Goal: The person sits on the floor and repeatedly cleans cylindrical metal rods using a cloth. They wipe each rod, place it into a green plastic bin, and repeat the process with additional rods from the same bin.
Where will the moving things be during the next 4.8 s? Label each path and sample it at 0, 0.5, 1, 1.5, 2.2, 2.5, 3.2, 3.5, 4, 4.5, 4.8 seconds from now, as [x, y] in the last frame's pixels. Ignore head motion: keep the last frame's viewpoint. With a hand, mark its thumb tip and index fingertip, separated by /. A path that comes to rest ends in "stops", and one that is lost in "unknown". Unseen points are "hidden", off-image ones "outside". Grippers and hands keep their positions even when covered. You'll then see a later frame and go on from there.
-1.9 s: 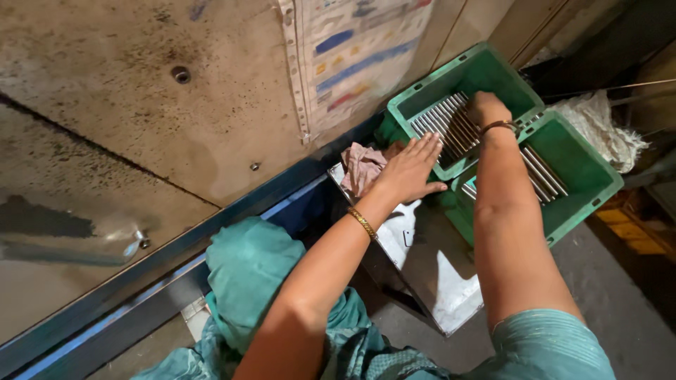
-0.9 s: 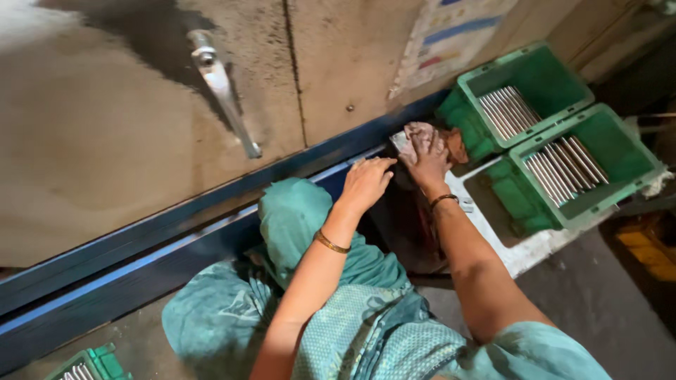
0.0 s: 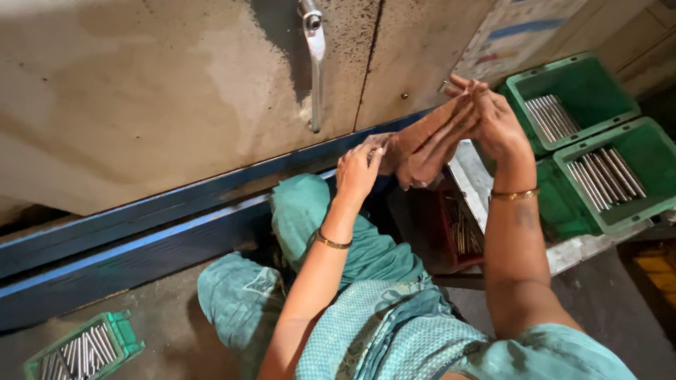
pink cloth rag: [428, 142] [387, 175] [369, 178] [342, 176] [337, 181] [326, 189] [346, 175] [336, 169] [368, 154] [382, 166] [412, 175]
left hand: [380, 152]/[376, 149] [397, 164]/[400, 150] [359, 163]/[356, 159] [357, 178]/[360, 170] unknown
right hand: [482, 84]/[455, 80] [395, 144]/[359, 119] [354, 161]/[347, 123] [319, 177]/[313, 138] [317, 217]/[311, 179] [338, 196]/[324, 165] [361, 190]/[336, 187] [353, 181]/[342, 149] [401, 144]/[387, 97] [394, 180]/[376, 137] [416, 162]/[400, 156]

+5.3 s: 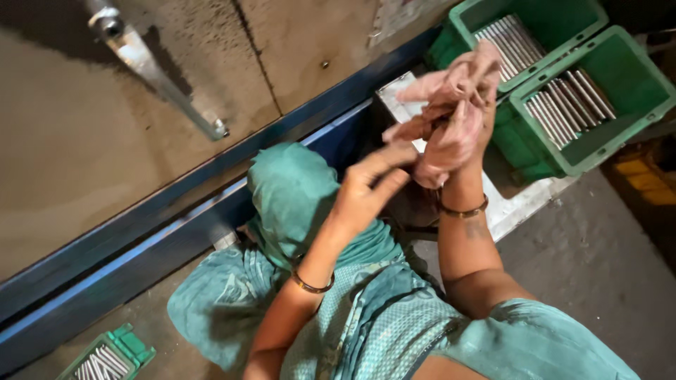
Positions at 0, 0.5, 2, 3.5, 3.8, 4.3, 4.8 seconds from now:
pink cloth rag: [452, 111] [437, 118] [394, 132] [70, 283] [235, 221] [257, 223] [288, 219]
cylindrical steel rod: hidden hidden [559, 116] [263, 210] [243, 199] [207, 178] [290, 189]
left hand: [410, 179]/[408, 149] [447, 123]/[432, 96] [367, 119]/[387, 127] [32, 322]/[52, 249] [166, 238]/[215, 192] [239, 184]/[244, 172] [293, 207]/[281, 187]
right hand: [475, 96]/[448, 82] [460, 136]/[436, 98] [583, 99]/[585, 103] [304, 215]/[313, 232] [279, 197]/[266, 197] [266, 185]/[269, 176] [278, 210]/[268, 180]

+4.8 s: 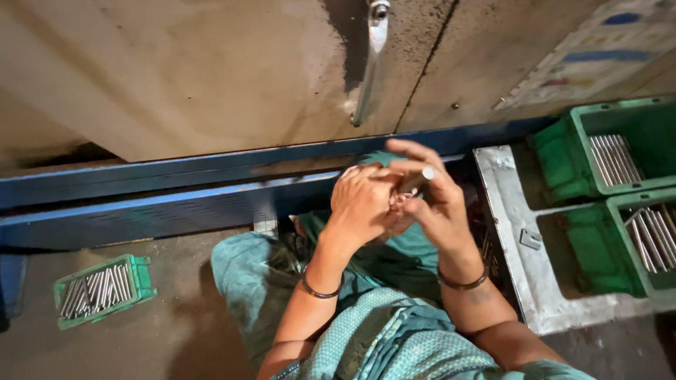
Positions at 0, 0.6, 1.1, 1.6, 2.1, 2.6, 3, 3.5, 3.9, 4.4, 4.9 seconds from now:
pink cloth rag: [399, 206] [387, 200] [420, 233] [444, 217] [449, 176] [502, 169] [524, 175] stops
cylindrical steel rod: [416, 182] [536, 165] [468, 164] [445, 138] [433, 176] [443, 172] [412, 181] [451, 160] [410, 163] [407, 153] [512, 73]
left hand: [406, 199]/[404, 179] [407, 199]/[385, 170] [442, 196]/[437, 197] [425, 161]/[427, 166] [439, 188]/[434, 180] [434, 176]/[422, 189] [428, 176]/[412, 182] [406, 202]/[398, 166] [401, 196]/[407, 187] [383, 166]/[388, 161] [385, 92]/[389, 80]
right hand: [409, 190]/[404, 166] [598, 152]/[565, 155] [513, 142]/[481, 126] [456, 199]/[453, 169] [441, 185]/[444, 164] [511, 168]/[520, 144] [437, 199]/[435, 169] [472, 149]/[450, 159] [424, 142]/[409, 158] [431, 136]/[415, 144] [556, 64]/[496, 74]

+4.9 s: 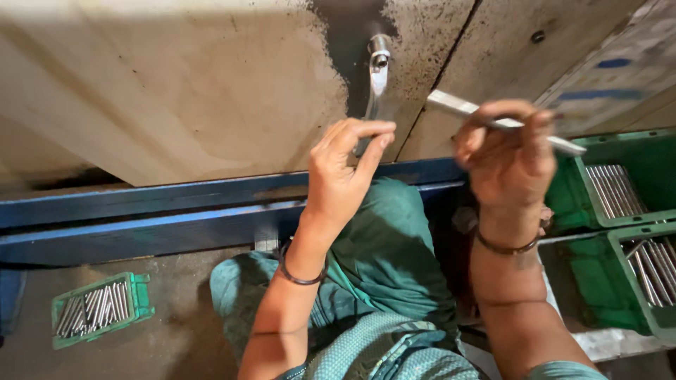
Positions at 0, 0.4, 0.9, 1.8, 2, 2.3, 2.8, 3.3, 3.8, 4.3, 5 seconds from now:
cylindrical steel rod: [506, 123] [571, 18] outside outside outside outside outside outside outside outside outside
left hand: [382, 139]/[385, 129] [423, 86]/[442, 65] outside outside outside outside [409, 28]/outside [397, 60]/outside [355, 54]/outside [377, 92]/[363, 17] [378, 141]/[367, 82]
right hand: [548, 117]/[490, 123] [575, 33]/outside outside outside outside outside outside outside outside outside outside

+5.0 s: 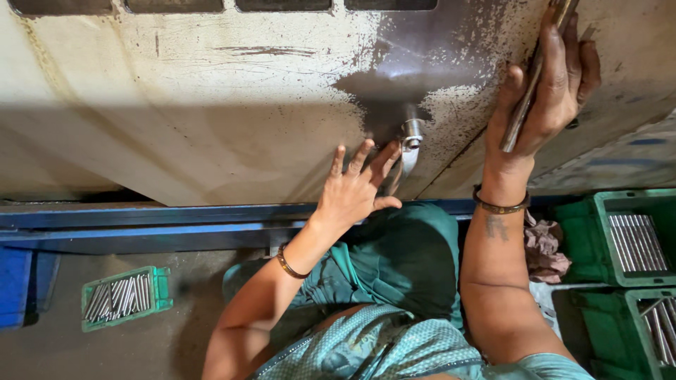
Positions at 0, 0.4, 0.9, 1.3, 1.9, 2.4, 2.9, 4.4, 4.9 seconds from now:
cylindrical steel rod: [537, 76] [537, 74] [538, 69] [535, 68] [529, 75] [537, 80] [557, 85] [302, 6] outside
cylindrical steel rod: hidden hidden hidden hidden hidden hidden hidden [306, 19] [267, 26]
sliding machine door with metal handle: [254, 82] [254, 82] [254, 82] [254, 82] [256, 83] [154, 86] [36, 107] outside outside
left hand: [402, 203]/[396, 149] [382, 216]/[377, 176] [369, 184]/[368, 140] [351, 145]/[334, 99] [409, 152]/[424, 124] [325, 155]/[324, 121] [202, 164]/[167, 129] [144, 161]/[98, 127] [145, 160]/[101, 126]
right hand: [515, 71]/[548, 33] [516, 73]/[550, 34] [515, 72]/[548, 29] [515, 68]/[547, 28] [518, 72]/[553, 29] [521, 75]/[558, 32] [551, 83]/[582, 28] outside outside

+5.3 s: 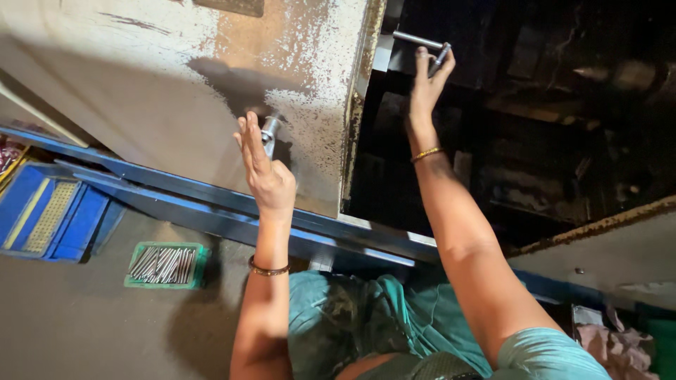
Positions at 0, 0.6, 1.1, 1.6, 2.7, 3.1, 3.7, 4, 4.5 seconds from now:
cylindrical steel rod: [419, 41] [407, 34] [407, 36] [411, 41] [418, 69] hidden hidden hidden hidden
cylindrical steel rod: [438, 60] [402, 59] [405, 60] [404, 64] hidden hidden hidden outside hidden
sliding machine door with metal handle: [132, 76] [132, 76] [132, 76] [132, 76] [196, 105] [242, 115] [335, 132] [377, 143] [415, 144]
left hand: [266, 160]/[251, 121] [267, 159]/[252, 121] [267, 159]/[251, 120] [266, 161]/[250, 121] [274, 182]/[257, 143] [338, 201]/[336, 162] [445, 225]/[463, 196] [488, 234]/[516, 211] [522, 266]/[540, 228]
right hand: [423, 43]/[449, 35] [377, 49]/[429, 19] [378, 52]/[428, 23] [372, 49]/[433, 9] unknown

